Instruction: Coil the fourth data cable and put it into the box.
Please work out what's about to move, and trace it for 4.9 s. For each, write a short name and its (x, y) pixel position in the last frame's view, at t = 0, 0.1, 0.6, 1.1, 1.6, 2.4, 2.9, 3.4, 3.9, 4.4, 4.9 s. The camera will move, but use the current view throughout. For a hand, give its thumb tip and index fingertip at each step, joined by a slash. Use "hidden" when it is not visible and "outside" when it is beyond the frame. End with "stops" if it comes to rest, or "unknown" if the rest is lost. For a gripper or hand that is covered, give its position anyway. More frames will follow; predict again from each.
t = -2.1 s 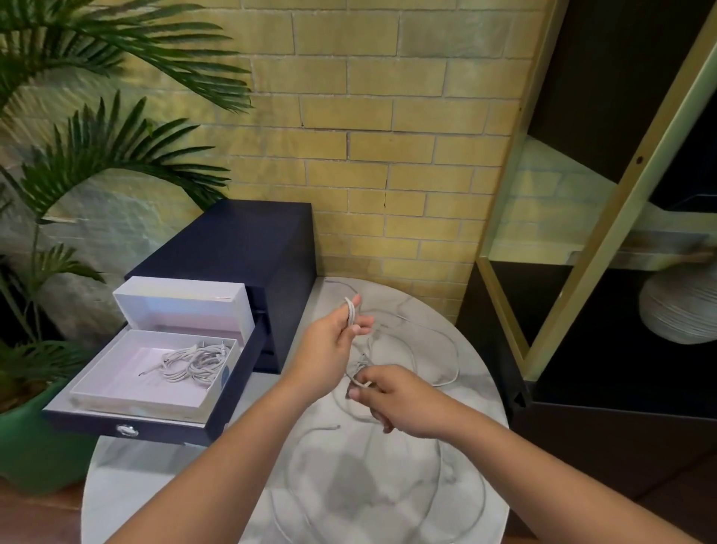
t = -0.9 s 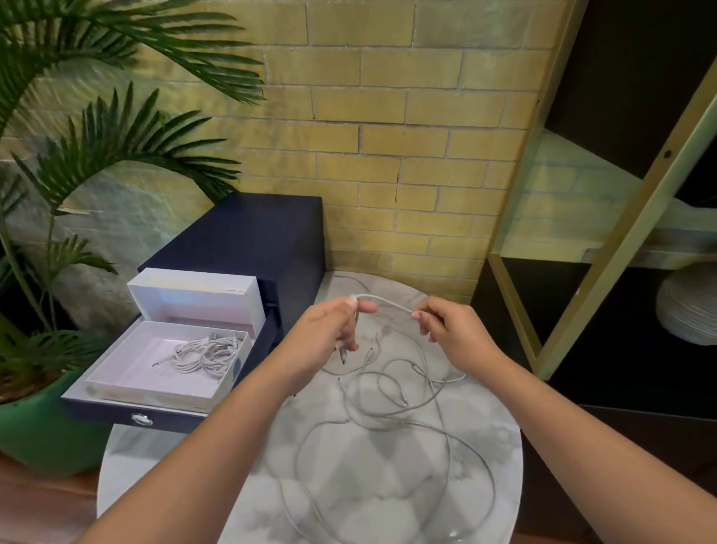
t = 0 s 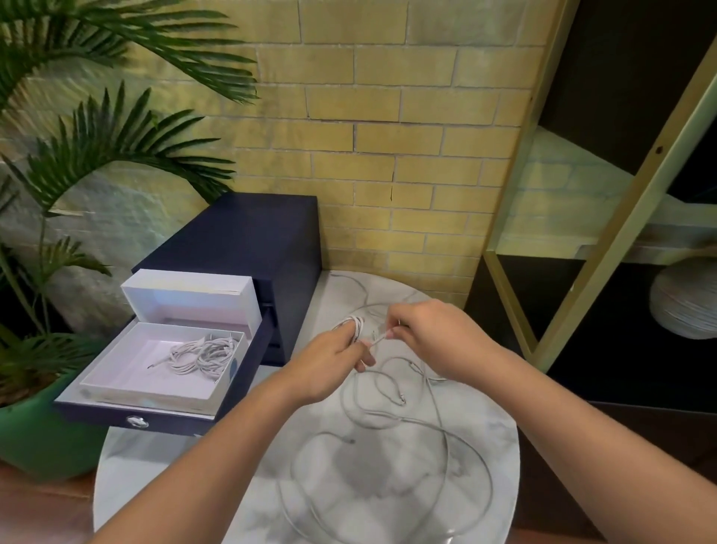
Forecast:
white data cable: (358, 331) (366, 334) (371, 329) (368, 307) (373, 351) (381, 353) (376, 374) (368, 364) (364, 357) (369, 345) (371, 342)
left hand: (367, 341)/(364, 347) (374, 347)/(370, 354) (365, 316)/(379, 365) (370, 297)/(380, 276) (371, 349)/(367, 369) (392, 339)/(375, 375) (387, 348)/(391, 376) (363, 334)/(370, 364) (369, 328)/(369, 354) (387, 332)/(377, 331) (371, 313)/(363, 336)
right hand: (384, 327)/(391, 331) (387, 316)/(392, 324) (406, 301)/(406, 307) (386, 370)/(379, 385) (397, 350)/(389, 359) (394, 330)/(387, 328) (392, 324)/(384, 323) (376, 352)/(364, 328) (374, 353)/(369, 337) (381, 350)/(373, 347) (379, 341)/(387, 327)

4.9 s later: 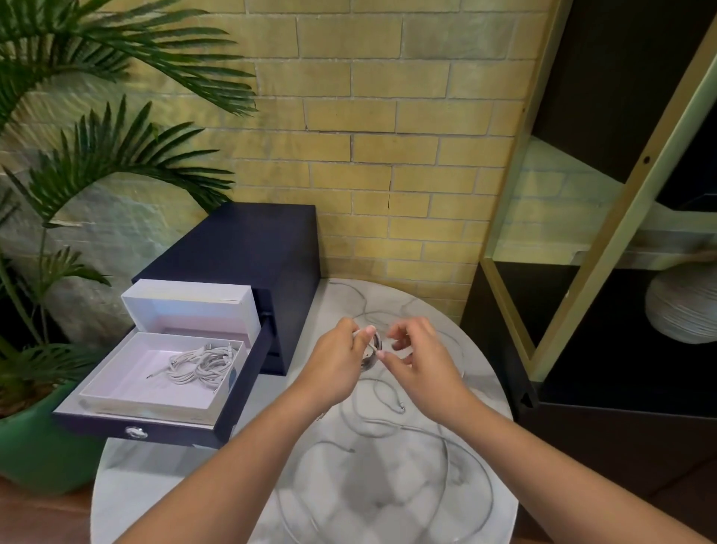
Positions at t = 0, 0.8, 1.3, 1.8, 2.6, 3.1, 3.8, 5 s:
white data cable: (370, 350) (368, 355) (367, 364) (370, 371) (370, 360) (366, 364) (359, 362) (359, 364)
left hand: (370, 321)/(361, 344) (364, 333)/(361, 354) (365, 333)/(363, 359) (381, 357)/(358, 376) (368, 322)/(370, 360) (363, 331)/(361, 358) (348, 326)/(352, 348) (356, 336)/(355, 358)
right hand: (377, 349)/(385, 335) (376, 349)/(371, 365) (366, 373)/(370, 382) (386, 341)/(382, 346) (369, 355)/(366, 348) (371, 360)/(367, 338) (359, 365)/(363, 370) (381, 348)/(380, 352)

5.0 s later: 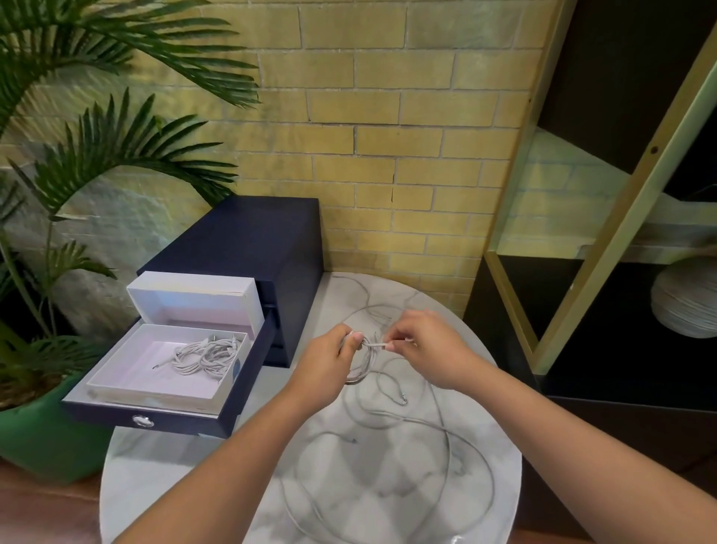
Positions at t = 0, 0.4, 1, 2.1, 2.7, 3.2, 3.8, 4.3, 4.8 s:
white data cable: (362, 356) (377, 337) (373, 333) (378, 368) (374, 366) (376, 346) (374, 345) (367, 334) (386, 327)
left hand: (359, 328)/(358, 350) (357, 310)/(375, 325) (367, 325)/(371, 339) (376, 342)/(373, 355) (370, 332)/(359, 359) (357, 317)/(366, 343) (371, 334)/(368, 353) (365, 330)/(355, 351) (374, 325)/(386, 337)
right hand: (383, 340)/(382, 344) (385, 316)/(377, 328) (380, 333)/(382, 312) (387, 360)/(393, 351) (385, 343)/(383, 334) (385, 338)/(386, 340) (384, 352)/(382, 335) (379, 368)/(388, 356) (395, 348)/(400, 335)

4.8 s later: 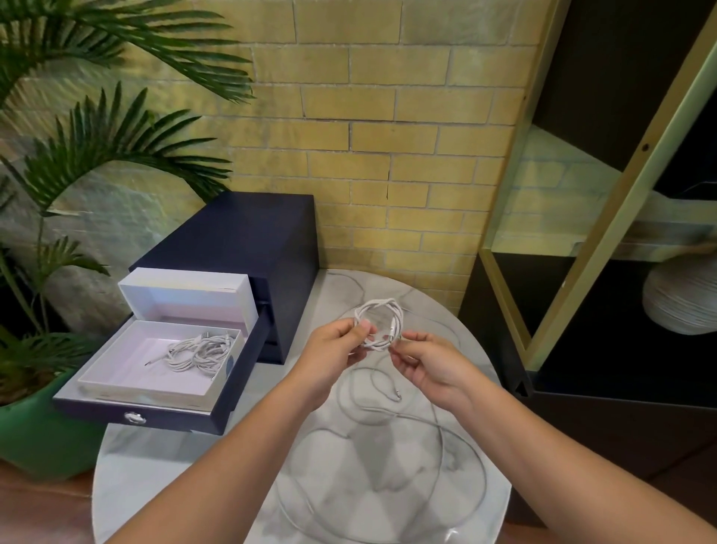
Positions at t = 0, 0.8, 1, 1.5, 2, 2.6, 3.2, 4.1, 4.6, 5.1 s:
white data cable: (379, 323) (373, 325) (370, 327) (362, 322) (380, 318) (384, 331) (389, 331) (342, 322) (211, 315) (207, 351)
left hand: (367, 321)/(379, 333) (368, 329)/(370, 344) (366, 330)/(364, 342) (356, 330)/(361, 339) (368, 326)/(378, 336) (375, 334)/(369, 345) (377, 334)/(372, 347) (325, 322)/(322, 321) (194, 312)/(201, 312) (163, 333)/(167, 328)
right hand: (388, 345)/(394, 331) (386, 336)/(386, 314) (387, 351)/(388, 323) (387, 352)/(394, 330) (398, 337)/(413, 321) (388, 336)/(385, 319) (387, 327)/(395, 305) (355, 315)/(350, 316) (225, 323)/(225, 324) (218, 352)/(223, 332)

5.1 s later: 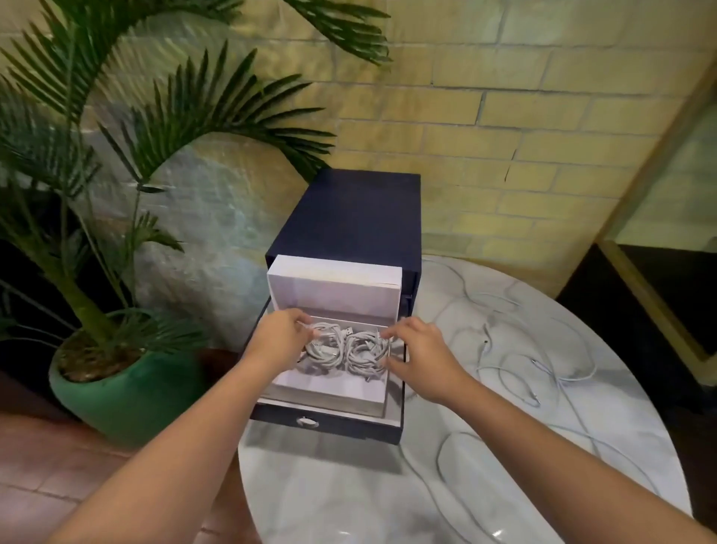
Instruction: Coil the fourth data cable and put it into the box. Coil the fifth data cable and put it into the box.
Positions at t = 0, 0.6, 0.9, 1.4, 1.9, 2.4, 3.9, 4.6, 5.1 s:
white data cable: (583, 435) (583, 435) (583, 435) (583, 435) (583, 435) (583, 435) outside outside outside
left hand: (311, 327)/(310, 321) (340, 359)/(322, 321) (339, 357)/(320, 316) (352, 330)/(346, 327) (481, 380)/(491, 381) (456, 449)/(467, 429) (578, 334)/(596, 357) (580, 322)/(599, 315) (566, 330)/(593, 351)
right hand: (382, 354)/(380, 331) (381, 361)/(380, 331) (382, 361)/(380, 331) (410, 349)/(405, 342) (526, 395)/(524, 394) (557, 470)/(554, 467) (657, 319)/(648, 316) (598, 371)/(576, 355) (599, 326)/(588, 317)

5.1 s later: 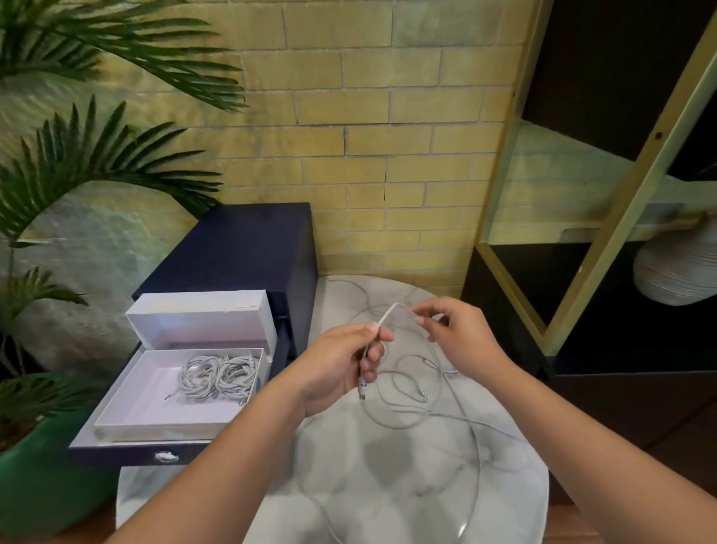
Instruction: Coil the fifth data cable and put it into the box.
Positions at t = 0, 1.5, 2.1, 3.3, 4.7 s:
white data cable: (394, 314) (359, 299) (350, 368) (353, 324) (352, 322)
left hand: (374, 324)/(393, 338) (333, 309)/(359, 320) (352, 320)/(361, 298) (363, 296)/(385, 289) (353, 309)/(376, 329)
right hand: (418, 317)/(409, 310) (425, 302)/(417, 309) (363, 383)/(359, 386) (385, 323)/(372, 330) (389, 294)/(391, 303)

